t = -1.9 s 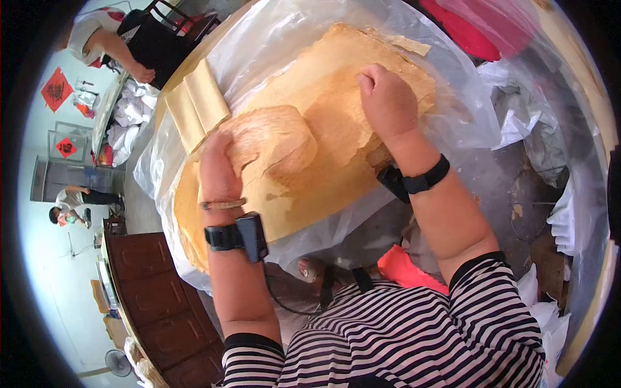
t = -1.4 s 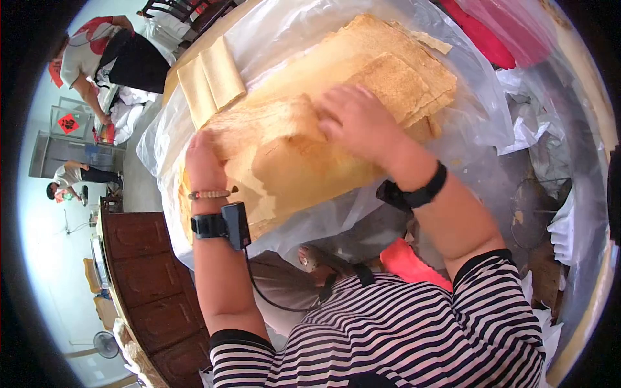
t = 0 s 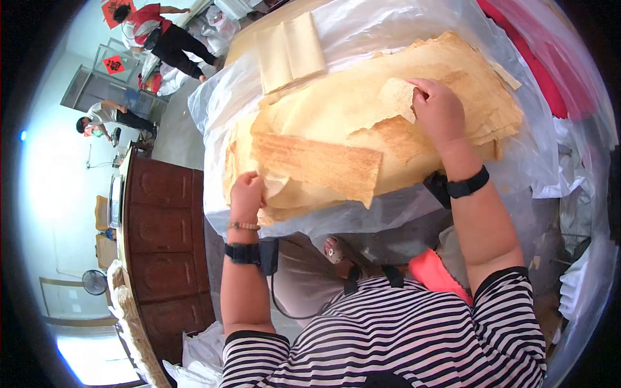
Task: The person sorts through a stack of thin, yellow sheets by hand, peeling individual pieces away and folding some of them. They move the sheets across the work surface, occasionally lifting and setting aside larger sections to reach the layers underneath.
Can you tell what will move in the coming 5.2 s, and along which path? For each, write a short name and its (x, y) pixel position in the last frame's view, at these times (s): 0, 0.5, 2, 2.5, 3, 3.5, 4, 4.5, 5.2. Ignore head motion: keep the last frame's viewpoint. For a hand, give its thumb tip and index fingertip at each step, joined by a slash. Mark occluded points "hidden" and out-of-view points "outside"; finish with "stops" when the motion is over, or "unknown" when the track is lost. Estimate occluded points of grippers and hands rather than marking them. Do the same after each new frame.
orange-brown sheet strip: (315, 165) (318, 166) (272, 155) (272, 152) (262, 156) stops
pale yellow torn sheet strip: (398, 99) (399, 97) (403, 97) (406, 93) (388, 107) (300, 92) (317, 129) (326, 143) (318, 133)
orange-brown sheet strip: (409, 134) (409, 134) (409, 134) (409, 134) (409, 134) (409, 134) (433, 103) (428, 113) (438, 100)
left hand: (257, 171)/(253, 169) (248, 135)/(247, 139) (270, 195)/(276, 172) (261, 203)/(265, 173) (381, 115)/(373, 69) (290, 83)/(299, 71) (320, 104)/(314, 104) (333, 116)/(306, 112) (340, 178)/(340, 157)
right hand: (414, 92)/(410, 87) (412, 91)/(408, 85) (411, 92)/(407, 85) (415, 86)/(413, 87) (407, 102)/(392, 90) (395, 116)/(393, 102) (400, 144)/(395, 112) (415, 168)/(405, 142) (412, 123)/(413, 114)

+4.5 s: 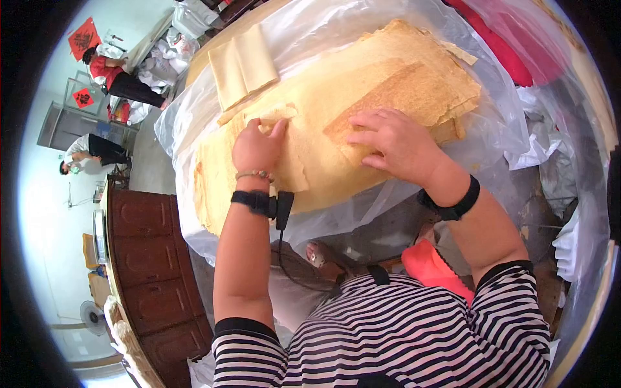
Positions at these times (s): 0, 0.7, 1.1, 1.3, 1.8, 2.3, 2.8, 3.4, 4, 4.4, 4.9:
pale yellow torn sheet strip: (286, 150) (276, 142) (276, 142) (276, 142) (276, 142) (276, 142) (281, 167) (281, 162) (255, 180) stops
orange-brown sheet strip: (378, 104) (387, 89) (422, 52) (476, 39) outside (323, 141) (308, 147) (309, 147) (308, 150) (310, 151) (315, 151)
large thin yellow sheet: (318, 136) (318, 136) (318, 136) (318, 136) (318, 136) (318, 136) (318, 136) (318, 136) (318, 136) (318, 136) (288, 166)
left hand: (284, 123)/(260, 123) (297, 183)/(293, 162) (294, 178)/(295, 158) (295, 178)/(296, 156) (289, 178)/(289, 162) (278, 195)/(276, 178) (264, 171)/(262, 170) (265, 145)/(253, 114) (275, 194)/(273, 176) (281, 192)/(279, 185) (209, 231)/(208, 230)
right hand: (370, 160)/(355, 136) (360, 116)/(361, 107) (427, 43)/(426, 48) (500, 28)/(489, 29) (417, 27)/(409, 3) (356, 168)/(334, 181) (336, 171)/(323, 175) (339, 168)/(323, 175) (338, 165)/(325, 174) (338, 172)/(322, 172) (409, 202)/(403, 197)

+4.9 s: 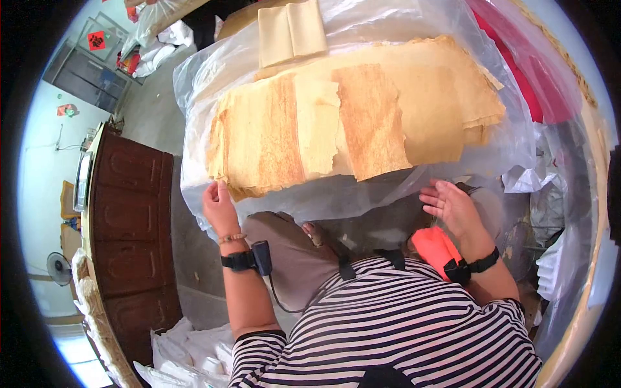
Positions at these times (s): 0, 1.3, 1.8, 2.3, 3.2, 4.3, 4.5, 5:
large thin yellow sheet: (344, 124) (346, 125) (341, 127) (344, 125) (366, 104) (334, 106) (313, 108) (291, 114)
left hand: (223, 182)/(219, 182) (226, 171)/(226, 172) (248, 194)/(258, 195) (239, 177)/(252, 183) (391, 181)/(399, 156) (261, 171)/(251, 157) (240, 171)/(223, 167) (244, 165)/(225, 169)
right hand: (439, 185)/(432, 182) (460, 146)/(458, 140) (467, 126)/(467, 127) (465, 127)/(462, 122) (464, 123)/(455, 116) (378, 147)/(364, 122) (367, 145)/(351, 120) (349, 155)/(343, 133)

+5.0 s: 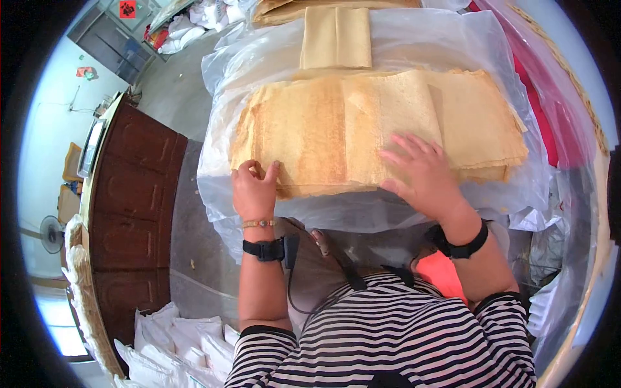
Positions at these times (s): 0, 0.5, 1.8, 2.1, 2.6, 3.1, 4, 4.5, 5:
large thin yellow sheet: (354, 129) (356, 130) (407, 116) (410, 130) (423, 150) (412, 145) (449, 112) (363, 29) (361, 35)
left hand: (275, 165)/(252, 166) (271, 164)/(258, 166) (386, 124)/(370, 99) (370, 120)/(365, 125) (411, 218)/(405, 188) (352, 142)/(341, 152) (386, 130)/(391, 115) (371, 53)/(365, 44) (313, 236)/(313, 226)
right hand: (390, 177)/(387, 153) (401, 164)/(393, 147) (413, 167)/(414, 137) (411, 200)/(412, 162) (450, 182)/(446, 167) (448, 141)/(457, 140) (483, 130)/(495, 111) (480, 130)/(483, 119) (481, 143)/(480, 136)

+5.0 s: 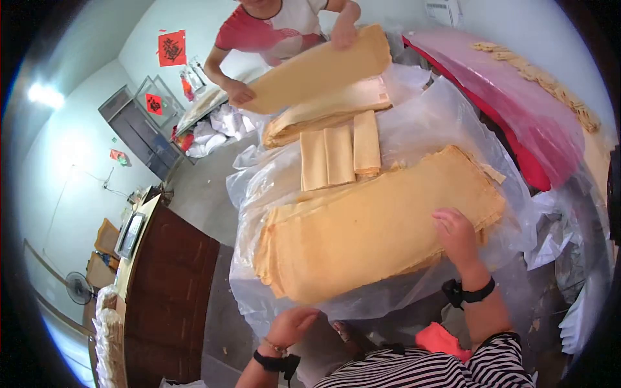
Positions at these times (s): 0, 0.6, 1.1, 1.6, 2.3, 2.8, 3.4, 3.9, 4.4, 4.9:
stack of long yellow sheets: (315, 71) (315, 71) (315, 71) (380, 197) (380, 236) (391, 228) (379, 226) stops
left hand: (314, 321)/(315, 314) (305, 313)/(301, 309) (342, 301)/(345, 287) (360, 222)/(365, 205) (323, 286)/(327, 268) (314, 289)/(316, 271) (360, 335)/(363, 324) (374, 351)/(371, 337) (373, 341)/(371, 333) (374, 340)/(375, 334)
right hand: (437, 225)/(437, 219) (454, 279)/(450, 272) (419, 292)/(415, 288) (430, 284)/(422, 281) (468, 254)/(451, 252) (462, 246)/(458, 242) (441, 270)/(439, 265) (397, 319)/(398, 322) (401, 317)/(402, 310) (401, 317)/(403, 312)

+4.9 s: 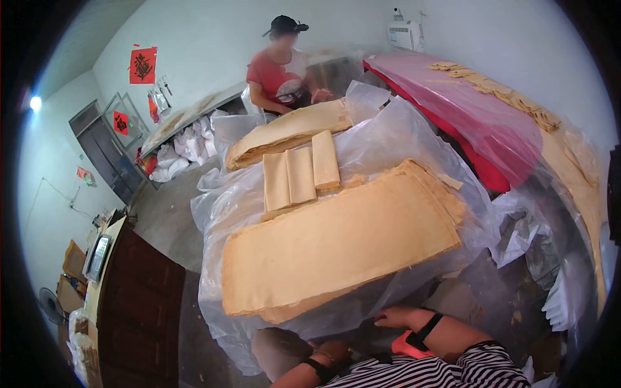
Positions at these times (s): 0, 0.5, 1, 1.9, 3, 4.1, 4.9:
large thin yellow sheet: hidden hidden hidden hidden hidden (276, 270) (276, 231)
left hand: (351, 352)/(351, 347) (352, 351)/(349, 345) (355, 351)/(352, 345) (356, 354)/(355, 347) (355, 353)/(355, 349) (237, 316)/(244, 312) (256, 285)/(252, 278)
right hand: (375, 326)/(376, 321) (375, 325)/(375, 321) (375, 324)/(376, 321) (376, 325)/(378, 321) (377, 326)/(378, 322) (247, 304)/(245, 294) (269, 233)/(278, 236)

